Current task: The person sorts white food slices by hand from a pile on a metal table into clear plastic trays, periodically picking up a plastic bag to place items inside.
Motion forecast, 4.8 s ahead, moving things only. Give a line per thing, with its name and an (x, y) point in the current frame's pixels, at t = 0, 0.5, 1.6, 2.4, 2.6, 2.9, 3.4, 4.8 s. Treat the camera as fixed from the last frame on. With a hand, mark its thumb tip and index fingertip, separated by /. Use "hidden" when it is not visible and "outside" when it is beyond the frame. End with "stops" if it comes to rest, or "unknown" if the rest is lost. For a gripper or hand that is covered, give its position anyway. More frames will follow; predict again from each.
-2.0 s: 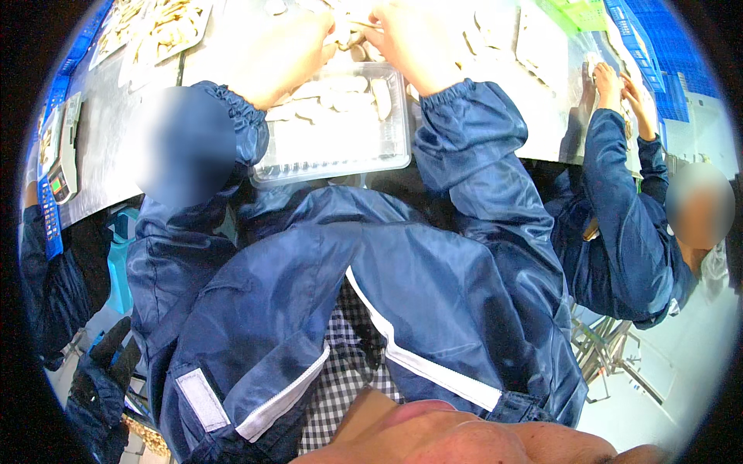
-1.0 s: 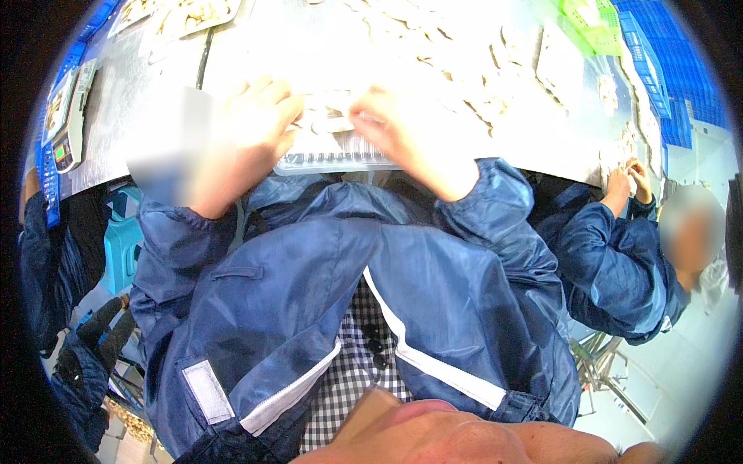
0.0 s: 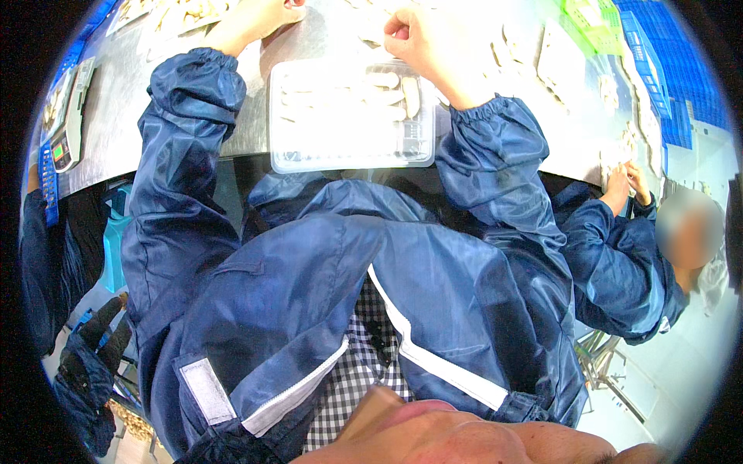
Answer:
white food slice: hidden hidden hidden (393, 53) (346, 99) (299, 147) (300, 147) hidden
left hand: (302, 4)/outside (293, 13)/(281, 8) (287, 142)/(284, 131) (279, 139)/(276, 122) (263, 123)/(263, 108) (263, 119)/(264, 98) (269, 120)/(269, 85) (256, 117)/(257, 81)
right hand: (389, 34)/(394, 27) (376, 37)/(384, 30) (383, 61)/(387, 56) (387, 46)/(392, 43) (348, 87)/(345, 78) (311, 146)/(311, 138) (340, 107)/(346, 100) (364, 124)/(369, 116)

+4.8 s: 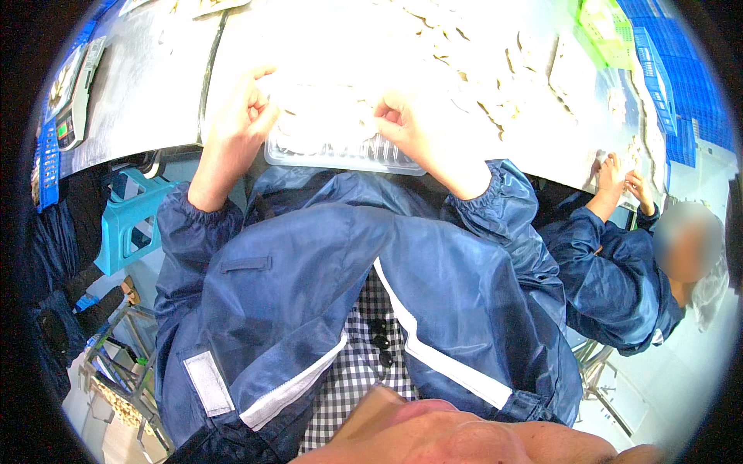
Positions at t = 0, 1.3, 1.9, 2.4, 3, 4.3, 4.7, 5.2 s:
white food slice: hidden hidden hidden hidden hidden hidden (422, 49) (397, 149)
left hand: (271, 103)/(274, 68) (280, 84)/(281, 67) (278, 85)/(280, 62) (281, 83)/(280, 64) (284, 85)/(284, 65) (263, 61)/(266, 42) outside outside
right hand: (378, 119)/(384, 111) (400, 39)/(413, 32) (393, 37)/(397, 29) (333, 111)/(320, 101) (379, 30)/(389, 29) (419, 116)/(430, 110) (429, 46)/(439, 43) (405, 158)/(412, 150)

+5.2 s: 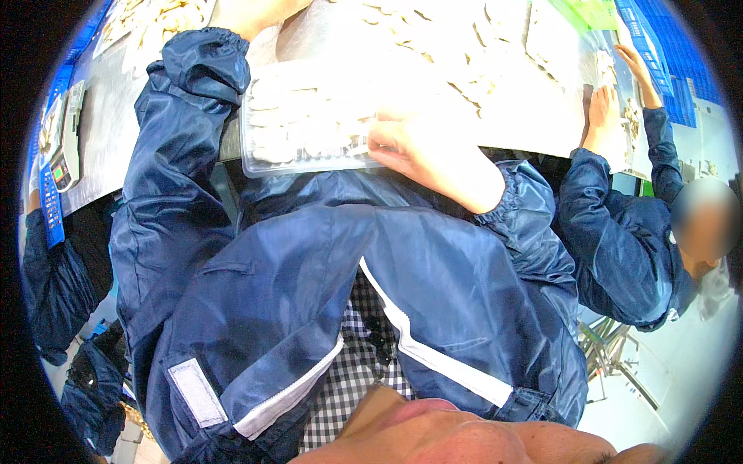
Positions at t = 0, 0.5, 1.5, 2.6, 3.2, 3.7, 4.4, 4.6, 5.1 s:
left hand: outside outside (301, 155)/(299, 148) (270, 146)/(269, 136) (305, 151)/(305, 133) (320, 148)/(317, 136) (301, 124)/(297, 115) (279, 117)/(277, 108) (272, 133)/(275, 123)
right hand: (375, 152)/(381, 143) (426, 44)/(431, 40) (430, 74)/(433, 74) (366, 125)/(373, 113) (348, 125)/(347, 112) (388, 120)/(384, 110) (353, 143)/(348, 134) (340, 141)/(334, 132) (321, 141)/(325, 135)

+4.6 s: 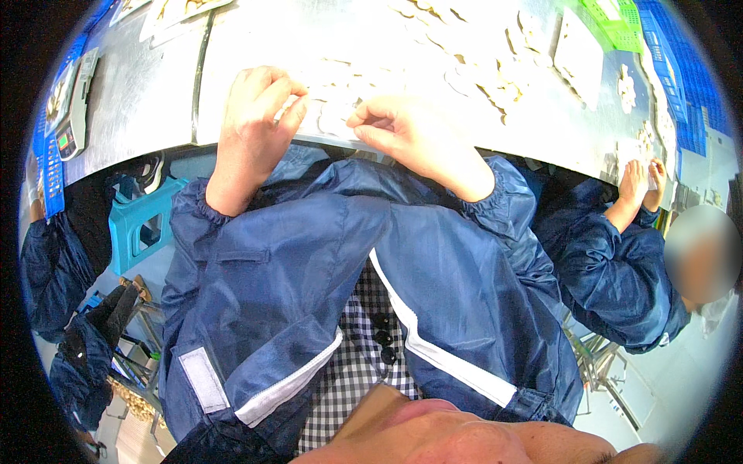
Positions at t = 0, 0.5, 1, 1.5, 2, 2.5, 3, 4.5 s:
clear plastic bag: hidden hidden hidden hidden hidden hidden (614, 2) outside
left hand: (301, 101)/(300, 92) (292, 117)/(297, 107) (267, 96)/(263, 72) (275, 98)/(273, 78) (274, 99)/(273, 75) (251, 92)/(250, 75) (195, 115)/(205, 108) (197, 115)/(202, 115)
right hand: (362, 132)/(356, 122) (342, 130)/(347, 124) (370, 114)/(374, 112) (361, 124)/(367, 121) (404, 77)/(408, 74) (593, 18)/(587, 21) (617, 4)/(619, 7) unknown

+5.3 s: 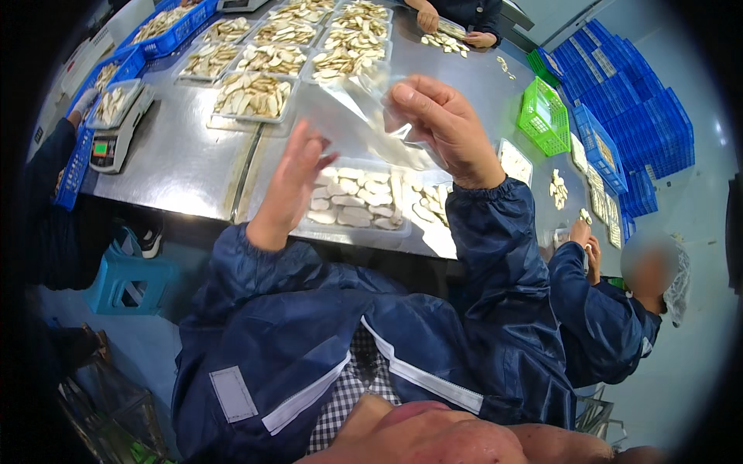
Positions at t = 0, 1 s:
clear plastic bag: (362, 116) (373, 180)
left hand: (308, 140)/(314, 114) (316, 148)/(330, 154)
right hand: (396, 94)/(384, 106) (435, 158)/(426, 173)

